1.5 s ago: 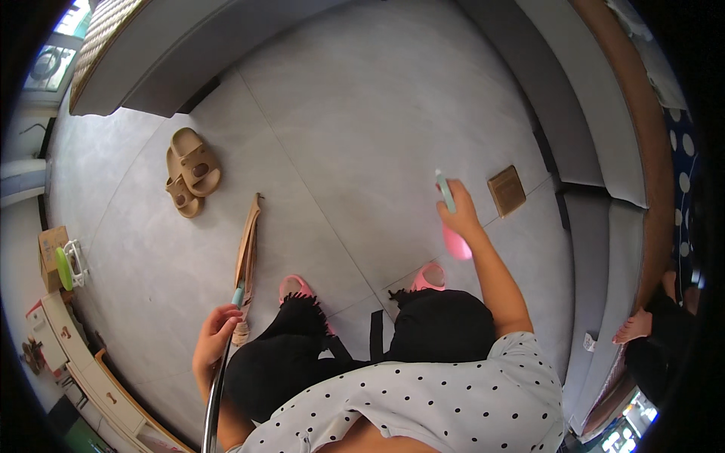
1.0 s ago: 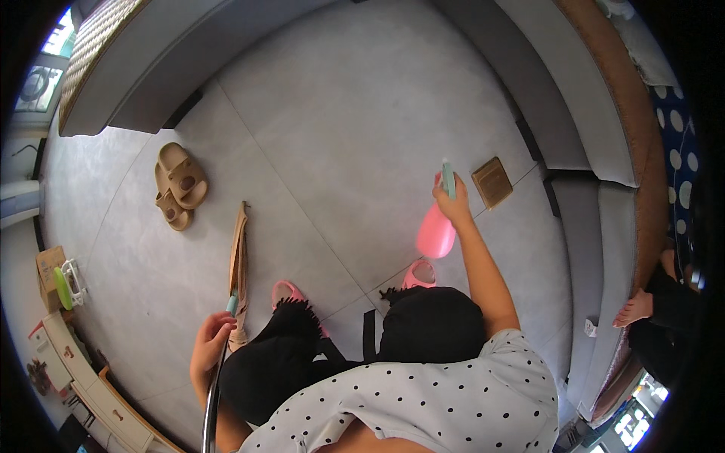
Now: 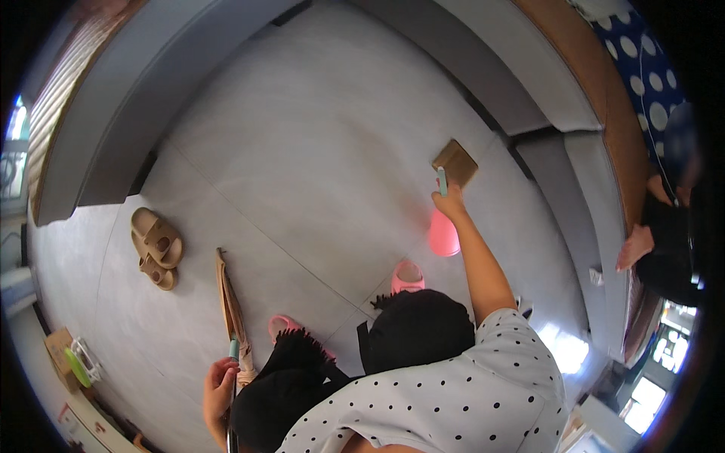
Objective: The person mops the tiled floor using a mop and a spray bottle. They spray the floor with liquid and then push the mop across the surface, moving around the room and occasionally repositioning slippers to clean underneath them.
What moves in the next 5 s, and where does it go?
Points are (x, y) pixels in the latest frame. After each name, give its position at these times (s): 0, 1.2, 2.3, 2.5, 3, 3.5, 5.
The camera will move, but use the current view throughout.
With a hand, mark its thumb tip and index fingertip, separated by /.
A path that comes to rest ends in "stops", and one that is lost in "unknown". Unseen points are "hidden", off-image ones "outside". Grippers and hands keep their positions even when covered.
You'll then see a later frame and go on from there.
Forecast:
pink spray bottle: (443, 226) (486, 211) (465, 296) (484, 280) (457, 289) (395, 259) (191, 286)
mop with metal pole and tan cloth: (232, 385) (235, 365) (236, 361) (236, 363) (230, 380) (234, 427) outside
left hand: (232, 368)/(232, 361) (229, 368)/(229, 361) (228, 369)/(227, 361) (226, 369)/(226, 362) (231, 368)/(232, 361) (236, 370)/(235, 361) (182, 379)/(169, 348)
right hand: (438, 191)/(441, 182) (490, 182)/(492, 181) (484, 268)/(485, 266) (504, 255)/(504, 255) (447, 265)/(443, 249) (356, 275)/(343, 267) (192, 292)/(166, 259)

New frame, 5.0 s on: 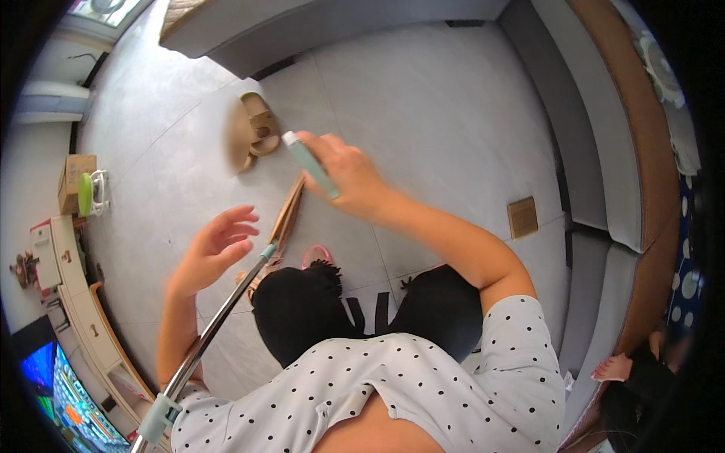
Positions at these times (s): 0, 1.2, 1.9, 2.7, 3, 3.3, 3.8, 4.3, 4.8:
pink spray bottle: (317, 172) (146, 228) (117, 420) outside (101, 405) (79, 311) (123, 285) (169, 328) (131, 299)
mop with metal pole and tan cloth: (210, 334) (127, 384) hidden hidden hidden (52, 262) (92, 246) (112, 276) (97, 265)
left hand: (248, 240)/(253, 209) (116, 248)/(122, 239) (99, 410)/(111, 413) outside (89, 393)/(97, 391) (74, 298)/(86, 304) (136, 282)/(135, 283) (163, 331)/(169, 323) (144, 300)/(144, 294)

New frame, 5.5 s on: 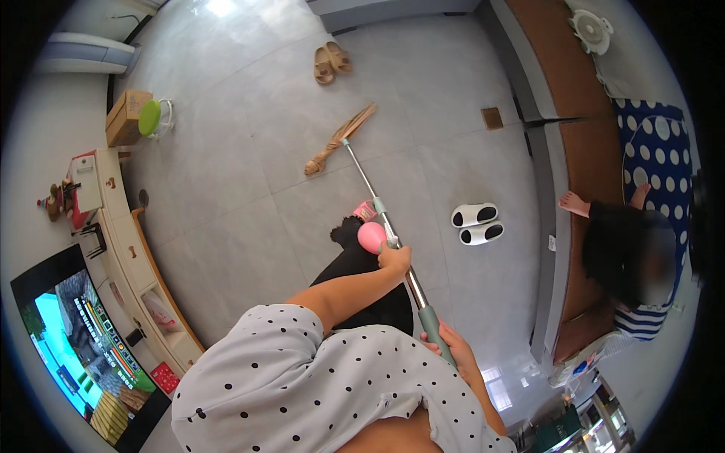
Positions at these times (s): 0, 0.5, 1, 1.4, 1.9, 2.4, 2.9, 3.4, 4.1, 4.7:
pink spray bottle: (373, 237) (392, 181) (486, 115) (453, 23) (442, 11) (469, 119) (472, 180) (445, 121) (424, 110) (404, 124)
mop with metal pole and tan cloth: (379, 207) (395, 151) (468, 84) (439, 3) outside (463, 94) (476, 147) (453, 94) (435, 74) (420, 53)
left hand: (404, 249)/(391, 245) (419, 188)/(414, 187) (507, 129)/(503, 129) (478, 26)/(476, 31) outside/(460, 8) (500, 137)/(478, 139) (489, 207)/(473, 200) (454, 137)/(448, 127) (420, 105)/(418, 106) (391, 128)/(390, 126)
right hand: (441, 326)/(430, 313) (479, 254)/(463, 242) (606, 157)/(583, 155) outside outside (563, 205)/(566, 189) (511, 301)/(520, 283) (468, 206)/(477, 192) (435, 145)/(439, 135) (420, 92)/(426, 86)

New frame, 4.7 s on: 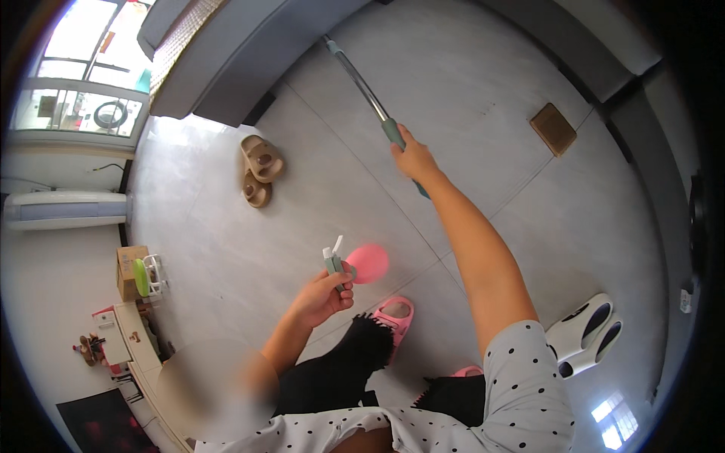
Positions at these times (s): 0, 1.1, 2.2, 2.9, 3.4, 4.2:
pink spray bottle: (361, 264) (285, 271) stops
mop with metal pole and tan cloth: (353, 75) (410, 138) (472, 216) (517, 201) (516, 79) (531, 115)
left hand: (347, 276)/(347, 269) (267, 272)/(267, 268) (492, 241)/(486, 250) (531, 236)/(517, 238) (431, 269)/(430, 269) (413, 279)/(416, 277)
right hand: (398, 149)/(406, 129) (512, 326)/(523, 296) (508, 404)/(522, 382) (502, 398)/(518, 379) (505, 238)/(520, 220) (532, 288)/(549, 268)

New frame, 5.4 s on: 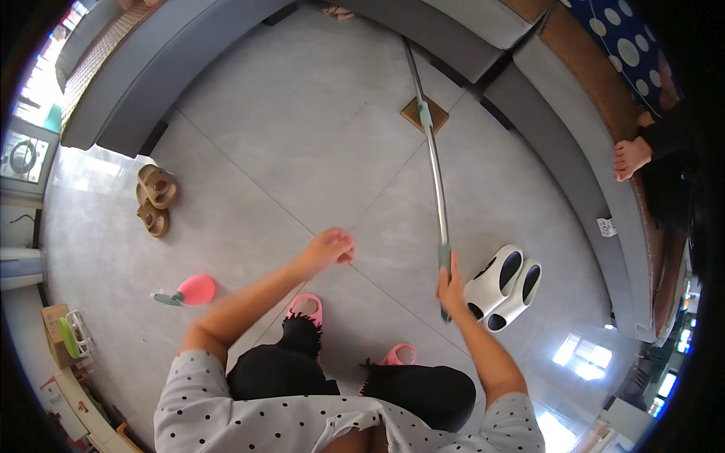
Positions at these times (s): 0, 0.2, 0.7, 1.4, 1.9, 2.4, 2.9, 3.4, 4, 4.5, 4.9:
mop with metal pole and tan cloth: (426, 116) (428, 165) (413, 96) (395, 60) (425, 106) (424, 227) (417, 179) (409, 280) (333, 112) (399, 231) outside
left hand: (351, 241)/(351, 242) (412, 217)/(396, 210) (338, 261)/(340, 263) (257, 320)/(262, 319) (295, 289)/(297, 292) (423, 226)/(408, 225) (433, 207)/(424, 206) (422, 299)/(410, 291) (345, 135)/(338, 139) (401, 274)/(384, 286) outside
right hand: (441, 268)/(452, 252) (433, 339)/(447, 321) (415, 235)/(428, 221) (392, 97)/(402, 87) (426, 257)/(442, 237) (431, 373)/(448, 350) (439, 370)/(456, 342) (428, 406)/(441, 386) (478, 324)/(451, 298) outside unknown

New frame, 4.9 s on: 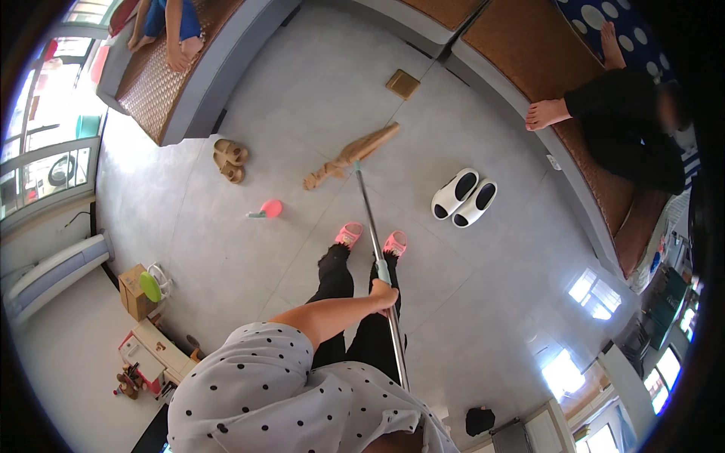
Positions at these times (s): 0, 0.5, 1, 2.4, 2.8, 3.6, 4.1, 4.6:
mop with metal pole and tan cloth: (383, 270) (306, 170) (373, 279) (401, 224) (350, 210) (404, 227) (464, 214) (441, 229)
left hand: (395, 287)/(382, 283) (332, 205)/(324, 206) (385, 312)/(383, 316) (459, 248)/(463, 264) (405, 240)/(403, 252) (410, 264)/(403, 272) (441, 257)/(428, 243) (418, 273)/(409, 263)
right hand: (430, 412)/(436, 397) (338, 346)/(335, 323) (385, 430)/(391, 412) (515, 439)/(514, 398) (458, 414)/(455, 377) (410, 407)/(400, 387) (417, 392)/(396, 404) (370, 368)/(366, 361)

